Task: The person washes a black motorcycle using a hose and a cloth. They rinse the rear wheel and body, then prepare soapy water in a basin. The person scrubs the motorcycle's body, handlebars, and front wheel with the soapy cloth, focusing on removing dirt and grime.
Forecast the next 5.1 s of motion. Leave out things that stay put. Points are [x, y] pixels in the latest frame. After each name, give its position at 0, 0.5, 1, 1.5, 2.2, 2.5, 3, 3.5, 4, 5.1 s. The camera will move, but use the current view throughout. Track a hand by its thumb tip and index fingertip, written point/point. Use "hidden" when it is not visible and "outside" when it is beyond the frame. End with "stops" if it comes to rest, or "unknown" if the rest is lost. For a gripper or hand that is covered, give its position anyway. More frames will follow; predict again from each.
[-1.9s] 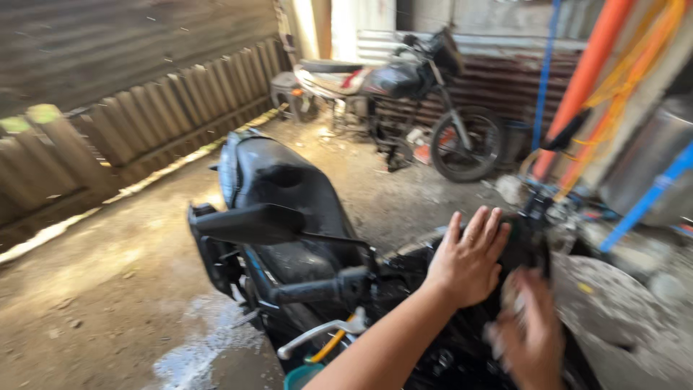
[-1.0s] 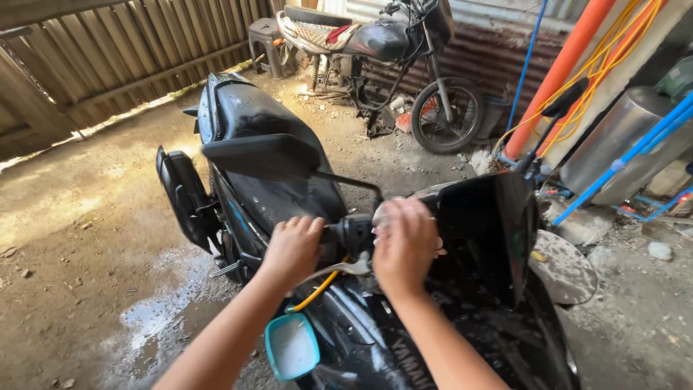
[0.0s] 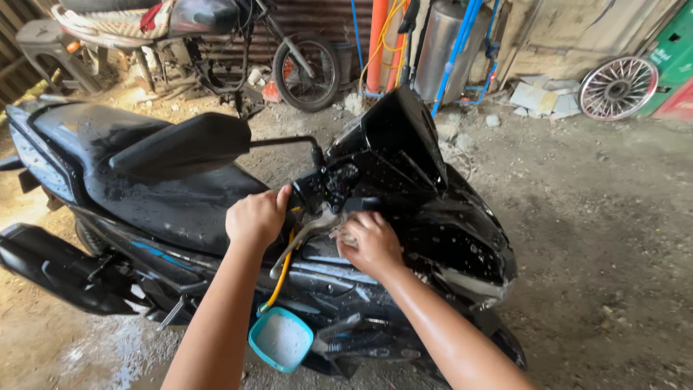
pale pink washcloth: [346, 232] [437, 205] [487, 230] [481, 236] [469, 249] [504, 266] [510, 286] [465, 315] [505, 324] [490, 266]
left hand: [287, 188]/[274, 209] [275, 188]/[265, 199] [424, 254]/[389, 226] [427, 245]/[376, 230] [397, 225]/[367, 218] [404, 242]/[381, 228] [420, 269]/[433, 229] [429, 261]/[441, 226] [495, 279]/[508, 243] [477, 247]/[469, 216]
right hand: [348, 238]/[356, 229] [435, 210]/[434, 204] [475, 228]/[479, 212] [418, 187]/[415, 173] [478, 269]/[475, 248] [499, 264]/[500, 260] [501, 277]/[508, 276] [445, 321]/[462, 310] [505, 321]/[495, 319] [497, 261]/[490, 256]

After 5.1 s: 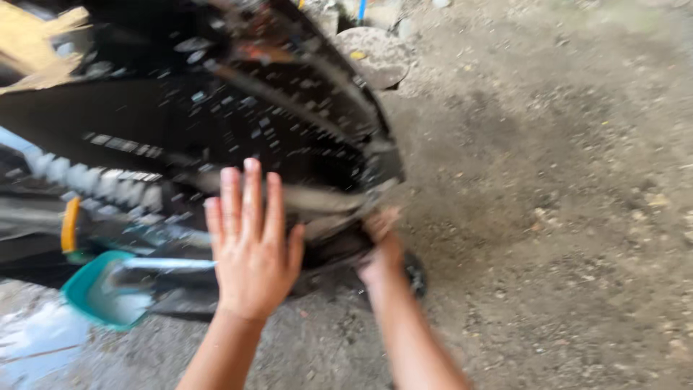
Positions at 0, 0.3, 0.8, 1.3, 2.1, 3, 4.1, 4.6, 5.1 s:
pale pink washcloth: [381, 224] [409, 212] [312, 210] [326, 185] [377, 209] [183, 199] [178, 229] [132, 264] [108, 225]
left hand: [296, 229]/[270, 179] [312, 300]/[327, 270] [314, 227]/[302, 203] [263, 184]/[242, 145] [252, 206]/[200, 175] [182, 293]/[179, 277] [139, 222]/[152, 217] [115, 265]/[106, 262] [36, 261]/outside
right hand: [389, 217]/[382, 211] [415, 195]/[405, 190] [318, 218]/[309, 199] [302, 175]/[330, 138] [374, 199]/[379, 176] [191, 205]/[182, 202] [178, 244]/[178, 236] [167, 251]/[147, 247] [97, 226]/[95, 208]

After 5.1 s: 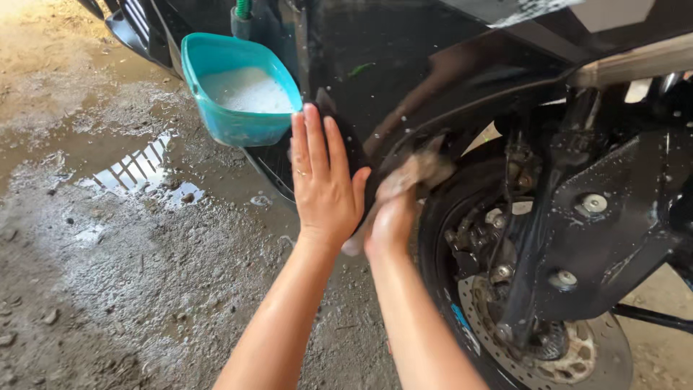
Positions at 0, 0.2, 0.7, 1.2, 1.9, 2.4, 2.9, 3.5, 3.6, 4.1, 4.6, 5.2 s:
pale pink washcloth: [409, 180] [391, 203] [460, 80] [324, 222] outside outside [370, 197] [416, 194] [422, 193] [412, 212] [404, 227] [451, 347]
left hand: [366, 163]/[321, 114] [344, 165]/[295, 124] [300, 130]/[325, 131] [273, 120]/[306, 123] [294, 85]/[295, 59] [287, 70]/[300, 56] [316, 108]/[302, 79] [347, 139]/[275, 103] [350, 146]/[279, 111] [414, 225]/[393, 193] [413, 211]/[397, 170] [417, 326]/[427, 304]
right hand: [409, 173]/[407, 156] [363, 221]/[367, 195] [376, 138]/[410, 50] [295, 253]/[304, 195] unknown

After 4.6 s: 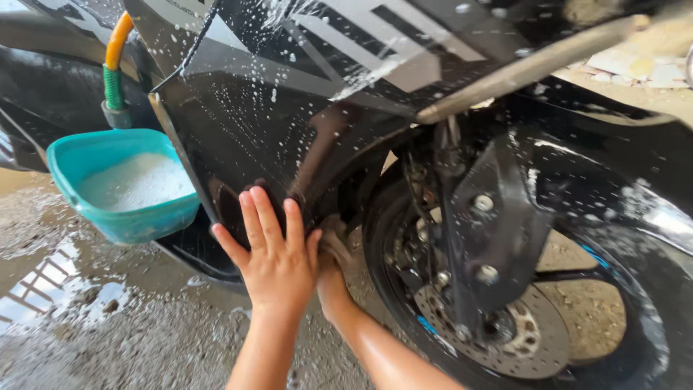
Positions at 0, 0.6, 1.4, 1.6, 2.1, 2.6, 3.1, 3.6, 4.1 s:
pale pink washcloth: [335, 241] [393, 341] [346, 233] [317, 300] [341, 259] [347, 245] [346, 261] [345, 276] hidden
left hand: [317, 232]/[287, 201] [359, 335]/[364, 309] [284, 261]/[226, 207] [306, 252]/[246, 205] [302, 245]/[265, 209] [304, 249]/[270, 211] [323, 257]/[270, 218] [319, 268]/[265, 227] [317, 272]/[264, 232]
right hand: [311, 247]/[305, 234] [399, 337]/[387, 322] [388, 175]/[359, 169] [334, 249]/[320, 236] [350, 209]/[332, 203] [340, 243]/[330, 230] [356, 204]/[350, 194] [337, 263]/[330, 254] [344, 219]/[338, 200]

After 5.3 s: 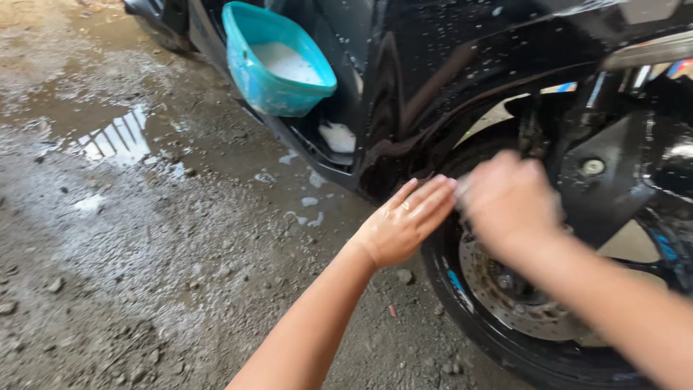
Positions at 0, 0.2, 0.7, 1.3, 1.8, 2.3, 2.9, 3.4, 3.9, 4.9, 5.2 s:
pale pink washcloth: [476, 193] [541, 169] [527, 198] [588, 156] [552, 131] [615, 232] [573, 254] [490, 324] [445, 304] [613, 286] [630, 367]
left hand: [418, 225]/[453, 191] [423, 222]/[437, 197] [427, 224]/[427, 220] [442, 229]/[438, 231] [471, 199]/[474, 180] [480, 222]/[491, 205] [497, 232]/[524, 200] [490, 238]/[522, 207] [422, 242]/[434, 217] [519, 284]/[546, 259] [554, 264]/[602, 237]
right hand: [481, 186]/[490, 187] [520, 171]/[518, 155] [478, 211]/[481, 202] [569, 172]/[554, 160] [551, 141]/[558, 129] [612, 246]/[601, 228] [590, 300]/[591, 287] [502, 342]/[499, 321] [453, 324]/[450, 296] [610, 316]/[598, 298] [630, 361]/[626, 350]

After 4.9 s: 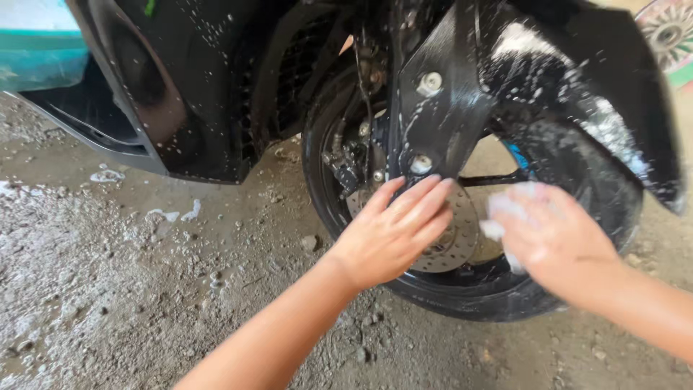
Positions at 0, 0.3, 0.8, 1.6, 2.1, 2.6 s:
pale pink washcloth: [511, 219] [529, 291] [579, 219] [591, 235] [604, 224] [627, 287]
left hand: [422, 238]/[445, 207] [454, 210]/[496, 173] [481, 214]/[536, 126] [491, 222]/[550, 133] [497, 222]/[543, 136] [485, 225]/[538, 141]
right hand: [509, 250]/[499, 234] [529, 286]/[525, 276] [595, 254]/[575, 221] [620, 271]/[584, 237] [589, 215]/[582, 174] [626, 285]/[606, 265]

